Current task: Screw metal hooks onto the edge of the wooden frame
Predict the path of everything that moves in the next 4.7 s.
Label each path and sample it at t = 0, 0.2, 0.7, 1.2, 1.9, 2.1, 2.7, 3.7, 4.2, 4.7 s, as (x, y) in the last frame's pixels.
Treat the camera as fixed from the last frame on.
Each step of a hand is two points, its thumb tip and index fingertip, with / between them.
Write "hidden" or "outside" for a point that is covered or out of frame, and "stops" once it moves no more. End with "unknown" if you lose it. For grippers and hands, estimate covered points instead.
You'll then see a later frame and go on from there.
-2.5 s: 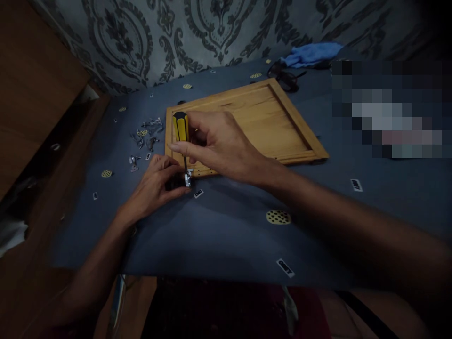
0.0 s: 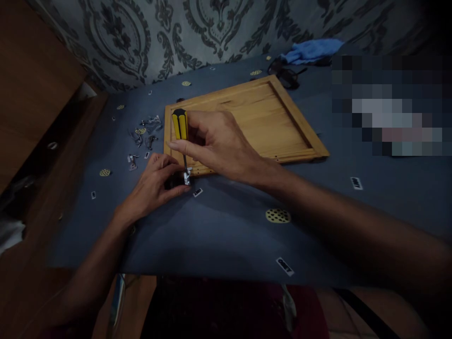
yellow and black screwdriver: (182, 136) (181, 135) (182, 135) (186, 132) (180, 134) (179, 134) (182, 136) (185, 125) (187, 119) (183, 136)

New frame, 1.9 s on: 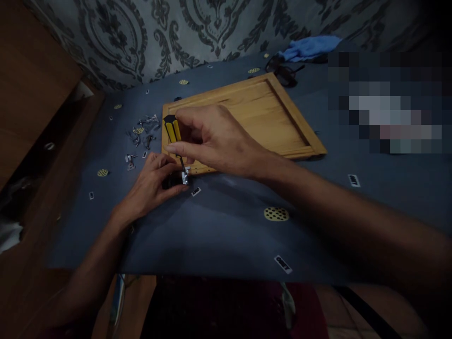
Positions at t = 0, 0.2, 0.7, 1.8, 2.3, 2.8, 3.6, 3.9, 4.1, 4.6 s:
yellow and black screwdriver: (177, 133) (175, 133) (178, 135) (181, 124) (183, 118) (179, 135) (175, 138) (176, 141) (176, 142) (179, 134)

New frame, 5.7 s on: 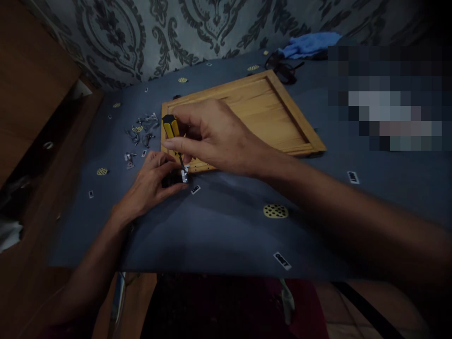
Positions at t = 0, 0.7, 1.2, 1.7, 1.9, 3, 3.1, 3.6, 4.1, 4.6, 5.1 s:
right hand: (160, 142)/(184, 145) (157, 130)/(187, 134) (160, 136)/(182, 139) unknown

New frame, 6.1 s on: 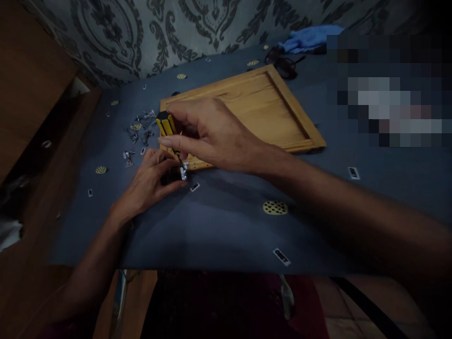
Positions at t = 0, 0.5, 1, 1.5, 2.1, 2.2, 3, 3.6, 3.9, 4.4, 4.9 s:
yellow and black screwdriver: (169, 134) (168, 138) (173, 128) (173, 131) (169, 138) (169, 138) (169, 134) (168, 138) (168, 138) (174, 134) (175, 123)
right hand: (159, 137)/(185, 140) (151, 141)/(169, 141) (154, 126)/(181, 131) (156, 132)/(176, 134) (151, 139)/(177, 142) (151, 139)/(180, 142) (160, 138)/(183, 139) (152, 141)/(171, 139) (151, 142)/(169, 140) (157, 135)/(170, 138) (150, 123)/(174, 129)

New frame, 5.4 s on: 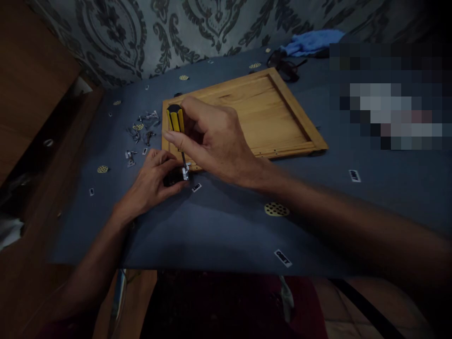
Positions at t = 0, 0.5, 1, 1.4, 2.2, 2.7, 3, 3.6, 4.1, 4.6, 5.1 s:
yellow and black screwdriver: (178, 130) (177, 131) (174, 137) (172, 135) (173, 138) (172, 137) (173, 134) (176, 127) (175, 132) (173, 134) (172, 136)
right hand: (159, 131)/(181, 134) (162, 131)/(189, 136) (158, 139)/(187, 141) (166, 138)/(187, 139) (160, 141)/(183, 139) (162, 140)/(189, 142) (162, 135)/(189, 142) (157, 127)/(189, 132) (163, 130)/(189, 137) (167, 138)/(185, 138) (162, 140)/(186, 139)

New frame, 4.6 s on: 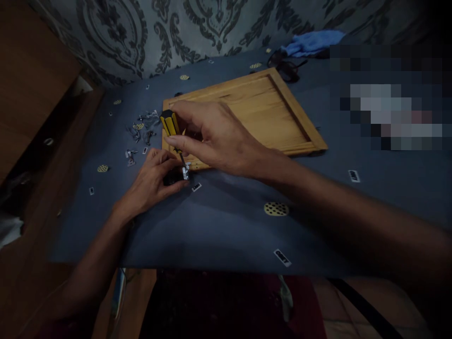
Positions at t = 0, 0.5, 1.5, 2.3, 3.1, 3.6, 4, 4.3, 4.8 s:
right hand: (167, 137)/(185, 137) (162, 139)/(186, 138) (156, 142)/(183, 147) (163, 131)/(183, 138) (160, 143)/(188, 145) (156, 144)/(185, 145) (153, 142)/(178, 145) (154, 143)/(176, 145) (157, 140)/(187, 146)

